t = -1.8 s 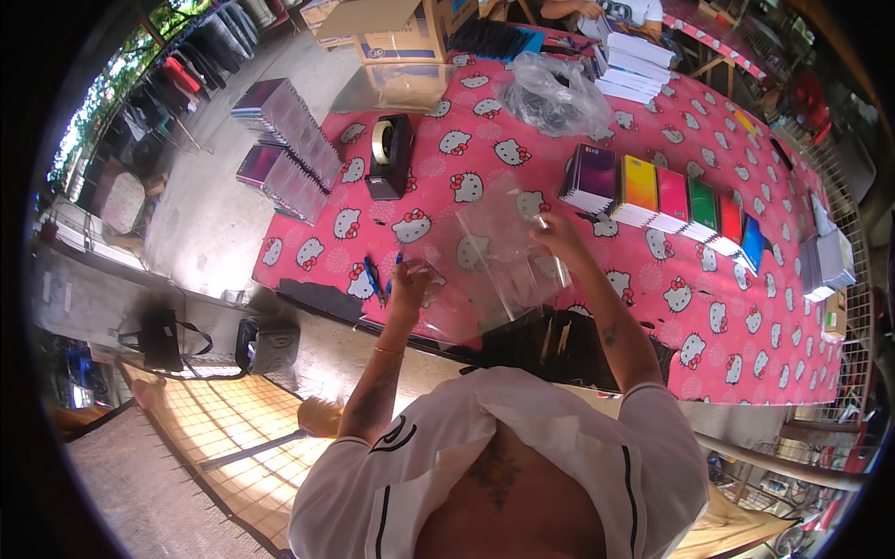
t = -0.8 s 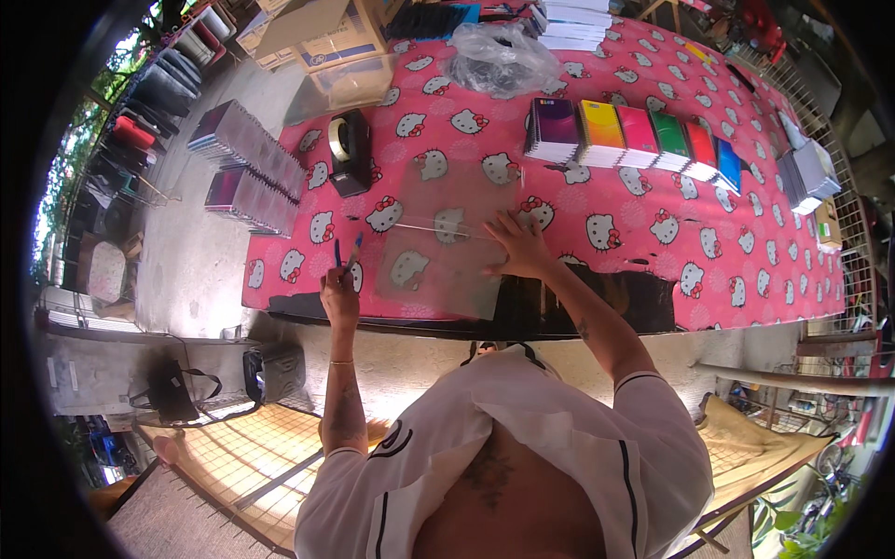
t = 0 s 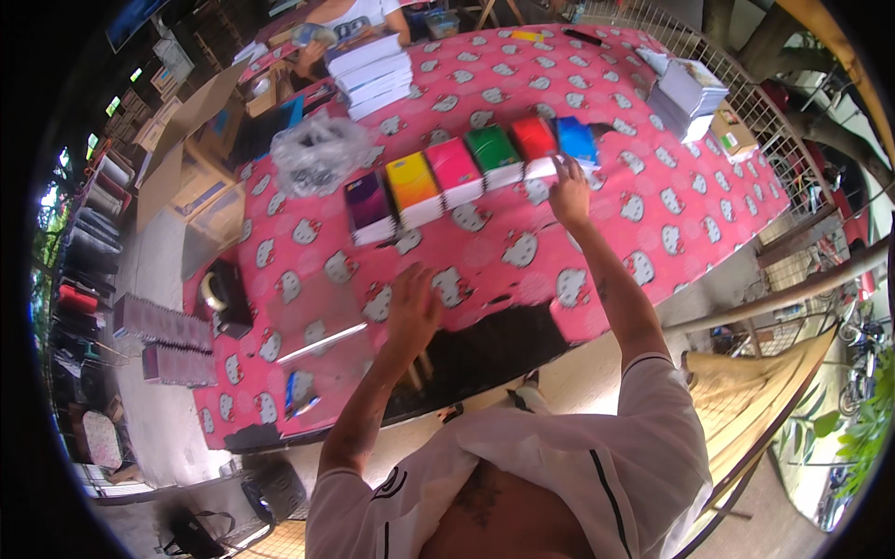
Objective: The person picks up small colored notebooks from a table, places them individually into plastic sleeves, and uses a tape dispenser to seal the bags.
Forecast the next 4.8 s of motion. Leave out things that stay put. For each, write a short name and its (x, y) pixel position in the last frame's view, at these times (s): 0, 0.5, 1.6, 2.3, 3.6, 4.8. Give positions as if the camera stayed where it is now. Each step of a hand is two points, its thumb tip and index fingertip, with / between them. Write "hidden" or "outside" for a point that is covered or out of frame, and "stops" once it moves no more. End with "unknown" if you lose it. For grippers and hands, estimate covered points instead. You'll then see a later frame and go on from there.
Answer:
stack of small colored spiral notebooks: hidden hidden (556, 246) (550, 270) stops
left hand: (436, 290)/(430, 268) (562, 167)/(554, 158) (533, 270)/(529, 247) (541, 233)/(532, 225) (452, 218)/(451, 197) (545, 240)/(558, 227)
right hand: (554, 184)/(551, 155) (570, 164)/(570, 144) (550, 184)/(543, 172) (568, 229)/(553, 227) (554, 240)/(542, 234) (572, 237)/(566, 240)

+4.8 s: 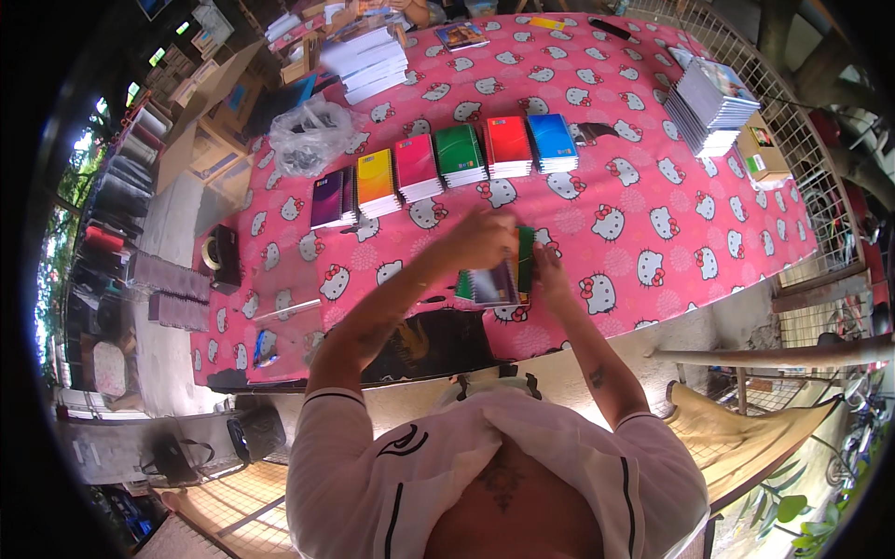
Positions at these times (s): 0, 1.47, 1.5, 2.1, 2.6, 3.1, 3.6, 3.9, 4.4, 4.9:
stack of small colored spiral notebooks: (495, 273) (394, 328) (393, 328) (397, 326) (384, 322) (275, 308) (288, 300) stops
blue pen: (260, 345) (260, 345) (260, 345) (260, 345) (260, 345) (256, 344) (252, 343) (250, 342) (236, 345) (236, 345)
left hand: (492, 247)/(508, 235) (411, 348)/(390, 300) (410, 348)/(388, 299) (397, 345)/(378, 293) (393, 343)/(371, 307) (263, 299)/(277, 299) (268, 294)/(275, 301) (262, 344)/(258, 337) (280, 352)/(278, 344) (290, 351)/(291, 346)
right hand: (532, 246)/(533, 247) (391, 348)/(420, 288) (391, 349)/(418, 287) (399, 346)/(413, 300) (393, 340)/(398, 295) (323, 318)/(314, 289) (321, 288)/(320, 285) (322, 348)/(319, 344) (320, 352)/(315, 346) (314, 349)/(313, 345)

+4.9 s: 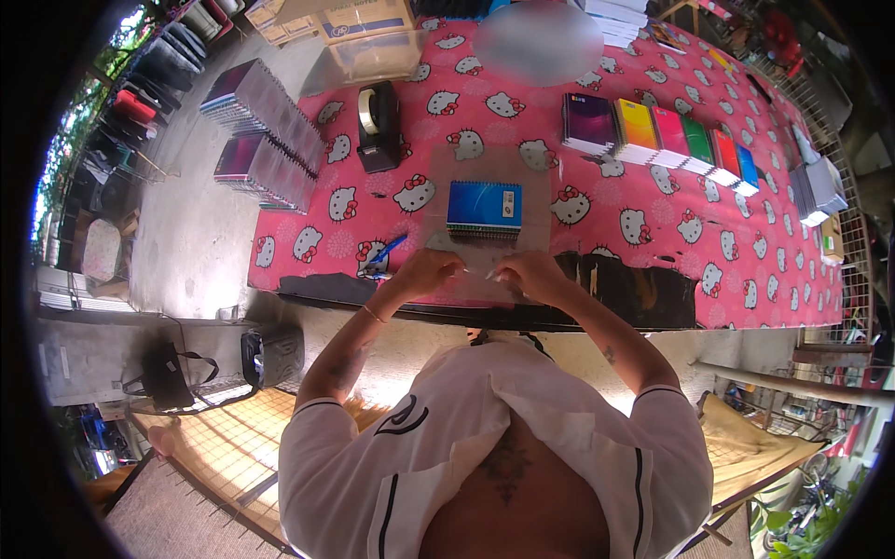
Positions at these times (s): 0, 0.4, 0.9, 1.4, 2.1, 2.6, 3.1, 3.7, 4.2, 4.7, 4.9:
clear plastic wrapping sheet: (485, 224) (485, 222) (486, 209) (493, 206) (490, 202) (486, 213) stops
left hand: (458, 271)/(459, 265) (447, 270)/(446, 267) (437, 220)/(440, 213) (468, 162)/(467, 157) (486, 159)/(485, 150) (484, 212)/(489, 203) (483, 220)/(489, 206) (399, 200)/(394, 187) (374, 144)/(379, 146) (473, 178)/(470, 179) (484, 216)/(463, 215)
right hand: (505, 276)/(502, 270) (510, 275)/(509, 269) (507, 256)/(510, 218) (468, 257)/(472, 223) (473, 255)/(471, 224) (469, 257)/(469, 226) (540, 196)/(538, 182) (498, 242)/(495, 214) (508, 242)/(505, 214) (502, 242)/(500, 219) (496, 245)/(496, 223)

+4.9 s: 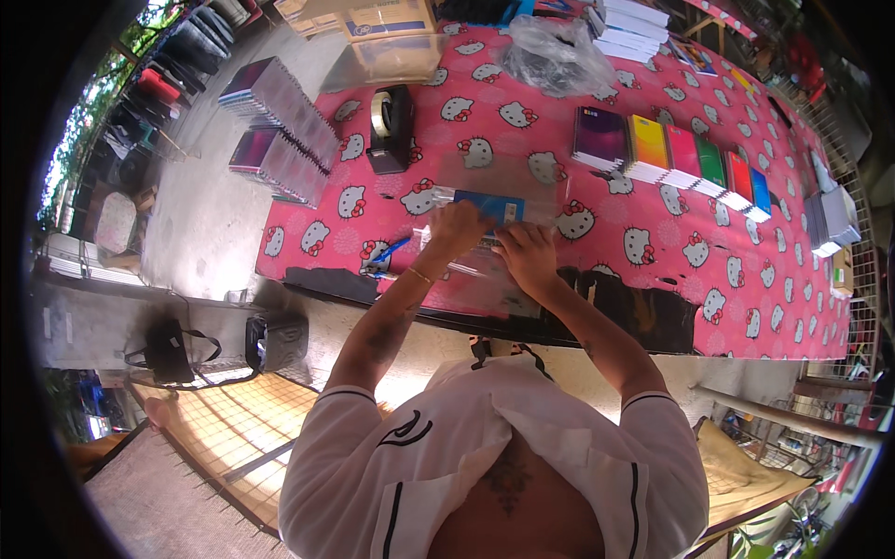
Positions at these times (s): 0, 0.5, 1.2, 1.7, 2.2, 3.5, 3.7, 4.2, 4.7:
blue pen: (393, 249) (390, 254) (438, 274) stops
left hand: (486, 224)/(466, 222) (381, 261)/(372, 248) (482, 251)/(491, 233) (422, 187)/(415, 168) (377, 147)/(377, 148) (484, 184)/(492, 176) (491, 189)/(501, 173) (484, 198)/(484, 174) (478, 208)/(480, 197)
right hand: (495, 254)/(496, 233) (479, 294)/(475, 261) (515, 183)/(514, 192) (524, 201)/(520, 174) (471, 208)/(472, 180) (508, 220)/(507, 188) (496, 242)/(492, 209) (503, 184)/(493, 167) (499, 216)/(499, 199)

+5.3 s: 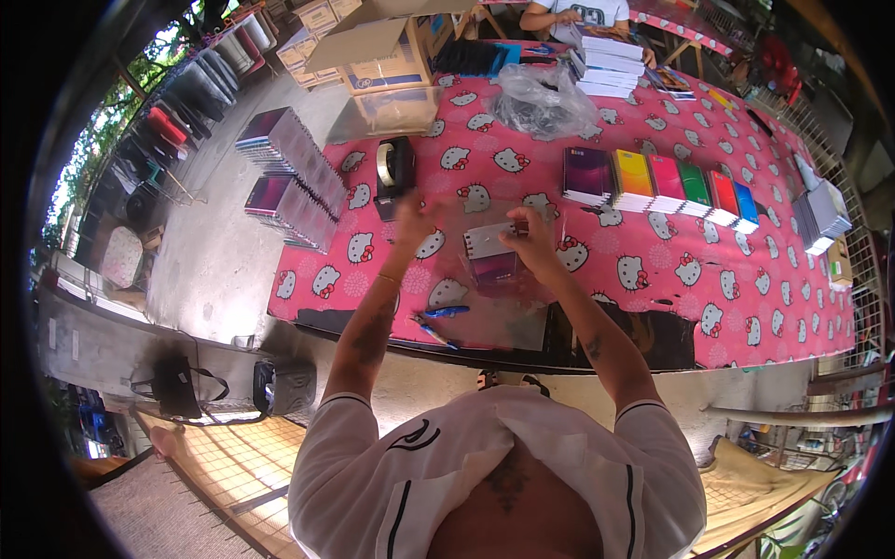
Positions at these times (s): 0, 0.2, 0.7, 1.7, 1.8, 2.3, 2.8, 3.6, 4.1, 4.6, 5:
clear plastic wrapping sheet: (491, 254) (493, 254) (491, 252) (505, 244) (505, 228) (510, 265) (511, 265) (504, 262) (512, 268) (505, 262) (502, 263)
stack of small colored spiral notebooks: (491, 254) (493, 254) (491, 252) (505, 244) (505, 228) (510, 265) (508, 268) (504, 265) (512, 271) (505, 264) (502, 268)
left hand: (435, 207)/(426, 197) (388, 193)/(383, 194) (405, 209)/(397, 209) (512, 255)/(494, 211) (500, 258)/(479, 220) (445, 213)/(441, 205) (390, 202)/(392, 205) (474, 244)/(480, 238) (519, 233)/(516, 198) (486, 257)/(496, 236) (493, 251)/(498, 235)
right hand: (501, 235)/(509, 215) (502, 234)/(509, 217) (504, 236)/(510, 218) (500, 272)/(487, 274) (521, 258)/(508, 254) (528, 244)/(528, 222) (486, 268)/(487, 255) (525, 263)/(542, 230) (510, 284)/(509, 251) (511, 270)/(511, 247) (514, 252)/(517, 235)

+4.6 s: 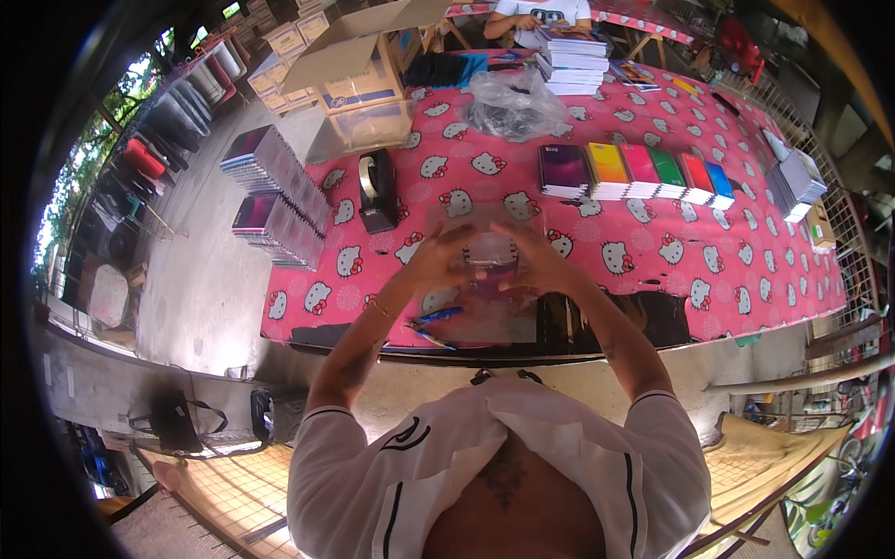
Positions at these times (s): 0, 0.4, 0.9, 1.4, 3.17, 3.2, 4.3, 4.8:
stack of small colored spiral notebooks: (491, 263) (488, 267) (489, 266) (490, 268) (240, 209) (212, 223) stops
small blue spiral notebook: hidden hidden hidden (711, 167) (711, 167) (711, 167) (725, 176) (674, 273)
left hand: (472, 256)/(479, 235) (478, 250)/(481, 234) (365, 208)/(362, 208) (362, 230)/(351, 225) (220, 217)/(228, 235) (210, 227)/(212, 246) (707, 175)/(703, 174) (648, 220)/(643, 202)
right hand: (498, 265)/(495, 243) (499, 249)/(499, 231) (494, 244)/(497, 229) (498, 246)/(501, 232) (544, 283)/(545, 259) (551, 281)/(552, 257) (713, 188)/(714, 185) (667, 224)/(662, 209)

